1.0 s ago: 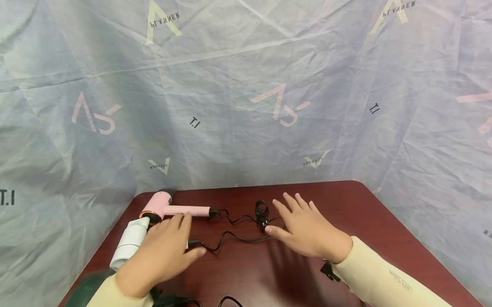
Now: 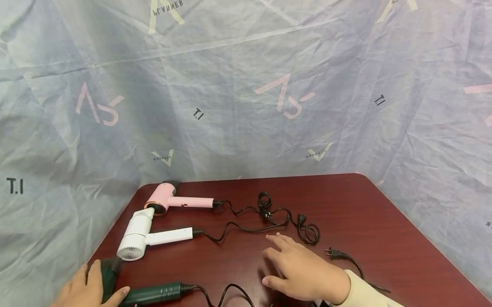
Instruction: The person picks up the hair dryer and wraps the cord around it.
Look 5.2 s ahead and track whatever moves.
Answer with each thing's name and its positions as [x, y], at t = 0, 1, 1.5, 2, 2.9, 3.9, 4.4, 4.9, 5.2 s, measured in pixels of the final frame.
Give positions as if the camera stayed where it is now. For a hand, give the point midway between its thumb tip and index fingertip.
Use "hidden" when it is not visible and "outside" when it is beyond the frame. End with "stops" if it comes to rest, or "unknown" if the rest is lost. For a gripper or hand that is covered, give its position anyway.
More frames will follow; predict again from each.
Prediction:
dark green hair dryer with black cord: [111, 288] [105, 287] [104, 285] [100, 279] [155, 185] [178, 182] [184, 184] [189, 187] [189, 188]
left hand: [110, 284] [174, 196] unknown
right hand: [263, 269] [260, 288] [261, 280] [264, 267] [272, 207] [264, 243] [269, 240] [272, 230] [275, 222]

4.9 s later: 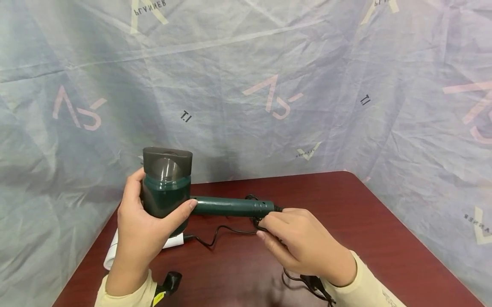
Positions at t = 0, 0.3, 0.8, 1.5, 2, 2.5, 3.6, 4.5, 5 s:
dark green hair dryer with black cord: [177, 196] [177, 196] [174, 199] [169, 201] [168, 194] [162, 192] [157, 185] [168, 190] [176, 193]
left hand: [176, 184] [175, 183] [171, 185] [168, 188] [164, 183] [156, 180] [151, 176] [166, 178] [174, 180]
right hand: [264, 235] [267, 227] [269, 216] [268, 213] [265, 217] [254, 223] [251, 247] [258, 242] [259, 234]

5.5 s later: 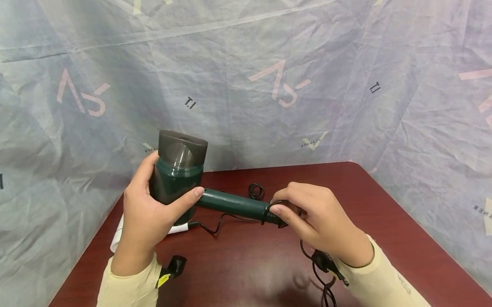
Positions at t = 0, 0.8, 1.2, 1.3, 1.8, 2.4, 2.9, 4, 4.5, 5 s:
dark green hair dryer with black cord: [189, 185] [189, 188] [187, 188] [186, 188] [176, 178] [169, 173] [160, 171] [184, 182] [188, 187] [191, 193]
left hand: [187, 171] [188, 175] [183, 174] [182, 174] [171, 167] [163, 163] [154, 161] [183, 167] [188, 173] [192, 178]
right hand: [273, 210] [272, 206] [267, 211] [267, 211] [262, 219] [257, 231] [256, 244] [266, 224] [266, 221] [263, 215]

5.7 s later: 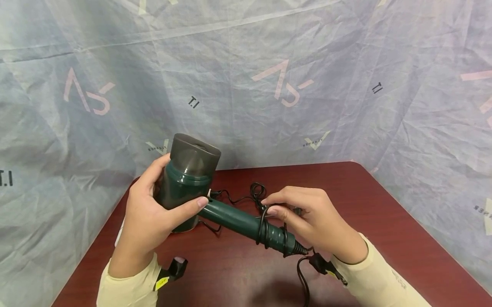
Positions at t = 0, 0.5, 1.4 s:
dark green hair dryer with black cord: [196, 191] [193, 189] [184, 185]
left hand: [194, 177] [190, 176] [179, 171]

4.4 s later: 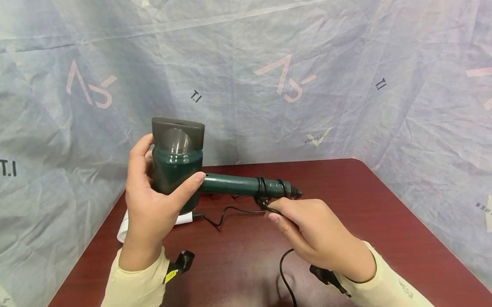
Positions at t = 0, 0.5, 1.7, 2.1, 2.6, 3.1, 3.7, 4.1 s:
dark green hair dryer with black cord: [188, 170] [197, 178] [198, 185] [196, 180] [187, 174] [188, 169] [184, 166] [180, 163]
left hand: [180, 156] [195, 162] [194, 168] [187, 164] [175, 155] [179, 153] [175, 149] [170, 147]
right hand: [269, 220] [272, 212] [275, 204] [275, 202] [267, 212] [264, 212] [264, 225] [262, 231]

